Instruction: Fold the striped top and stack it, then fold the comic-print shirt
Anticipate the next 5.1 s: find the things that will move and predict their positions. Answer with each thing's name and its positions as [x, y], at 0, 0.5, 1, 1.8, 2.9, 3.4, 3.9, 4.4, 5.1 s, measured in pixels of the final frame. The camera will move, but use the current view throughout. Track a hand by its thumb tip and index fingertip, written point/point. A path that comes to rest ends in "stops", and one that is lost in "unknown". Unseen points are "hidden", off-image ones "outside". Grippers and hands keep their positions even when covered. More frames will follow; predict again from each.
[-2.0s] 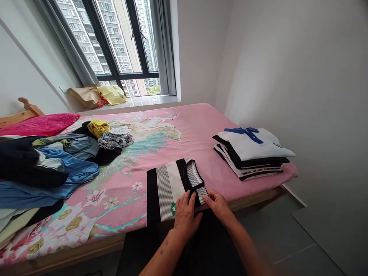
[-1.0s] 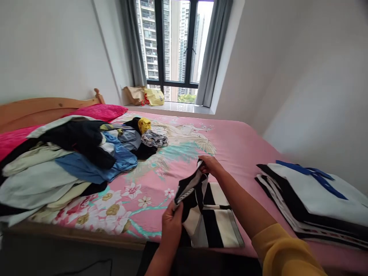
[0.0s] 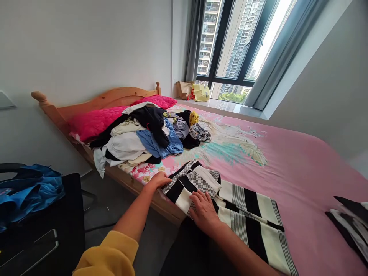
left hand: [170, 179]/[166, 182] [167, 188]/[164, 189] [165, 188]/[160, 192] [166, 190]/[160, 194] [167, 189]/[169, 185] [184, 184]/[185, 182] [192, 157]/[190, 161] unknown
right hand: [193, 209]/[189, 200] [214, 202]/[212, 196] [212, 202]/[212, 201] [213, 202]/[213, 204] [213, 202]/[213, 201] [219, 190]/[218, 190] [220, 179]/[219, 171] [220, 179]/[218, 175] [223, 176]/[220, 174]

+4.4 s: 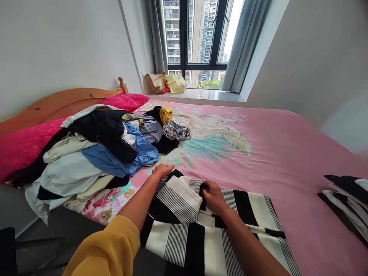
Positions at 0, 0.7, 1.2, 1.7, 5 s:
black and cream striped top: [213, 222] [213, 221] [212, 222] [208, 221] [202, 216]
right hand: [205, 190]/[201, 184] [207, 186]/[204, 183] [208, 186]/[205, 180] [221, 189]/[220, 190] [279, 222]/[279, 226]

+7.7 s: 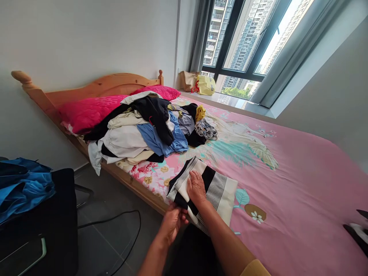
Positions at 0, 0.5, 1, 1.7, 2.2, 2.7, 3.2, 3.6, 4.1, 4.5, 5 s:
black and cream striped top: [202, 193] [218, 194] [275, 229] [280, 232] [272, 240] [273, 238] [269, 234] [260, 229] [264, 229] [268, 229] [264, 229]

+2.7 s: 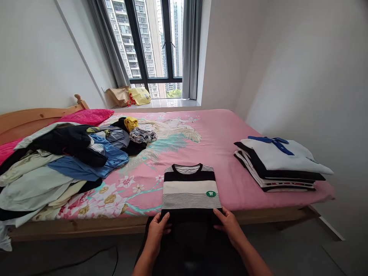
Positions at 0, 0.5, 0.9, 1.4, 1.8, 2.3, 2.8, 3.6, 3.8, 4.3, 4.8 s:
left hand: [171, 213]/[168, 214] [166, 203]/[161, 198] [163, 174]/[164, 169] [165, 172]/[168, 170] [167, 170]/[167, 171] [163, 171]/[164, 170] [164, 172]/[166, 171] [171, 180]/[164, 173] [164, 189]/[159, 181] [174, 197]/[175, 195] [179, 194]/[177, 186]
right hand: [214, 209]/[213, 205] [215, 199]/[218, 191] [207, 188]/[205, 182] [213, 173]/[212, 169] [213, 166]/[209, 167] [212, 167]/[210, 169] [211, 168]/[210, 170] [196, 181]/[196, 173] [215, 181]/[218, 178] [211, 196]/[211, 199] [211, 183]/[209, 177]

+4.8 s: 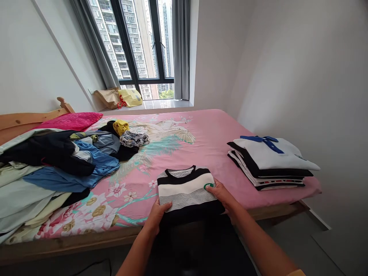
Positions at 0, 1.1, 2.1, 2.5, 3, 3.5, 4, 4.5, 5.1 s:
black and cream striped top: [187, 194] [194, 192] stops
left hand: [173, 201]/[171, 192] [169, 189]/[166, 187] [167, 172]/[167, 177] [167, 173]/[167, 169] [167, 170]/[169, 170] [168, 170]/[165, 172] [164, 177]/[166, 174] [167, 170]/[169, 170] [164, 172]/[163, 179]
right hand: [206, 187]/[204, 180] [215, 181]/[214, 183] unknown

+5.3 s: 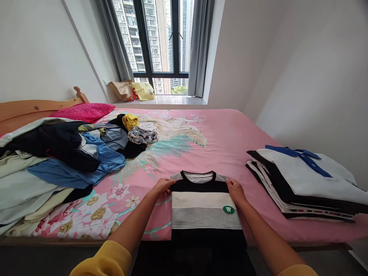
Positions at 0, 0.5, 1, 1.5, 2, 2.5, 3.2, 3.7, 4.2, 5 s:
black and cream striped top: [205, 205] [203, 203] [202, 203] [205, 202] [204, 206] [207, 211] [207, 216] [209, 222] [194, 193] [196, 207]
left hand: [176, 181]/[173, 185] [184, 188]/[186, 178] [193, 193]/[186, 179] [193, 201]/[186, 186] [179, 245]/[173, 221] [181, 249]/[176, 239] [184, 249]/[183, 247] [187, 255]/[185, 249] [173, 216]/[172, 211] [170, 244]/[165, 232]
right hand: [226, 179]/[225, 186] [221, 181]/[220, 176] [212, 182]/[216, 174] [221, 184]/[228, 177] [234, 228]/[241, 213] [241, 245]/[238, 244] [240, 248]/[239, 245] [243, 238]/[246, 237] [217, 169]/[219, 165] [196, 222]/[193, 219]

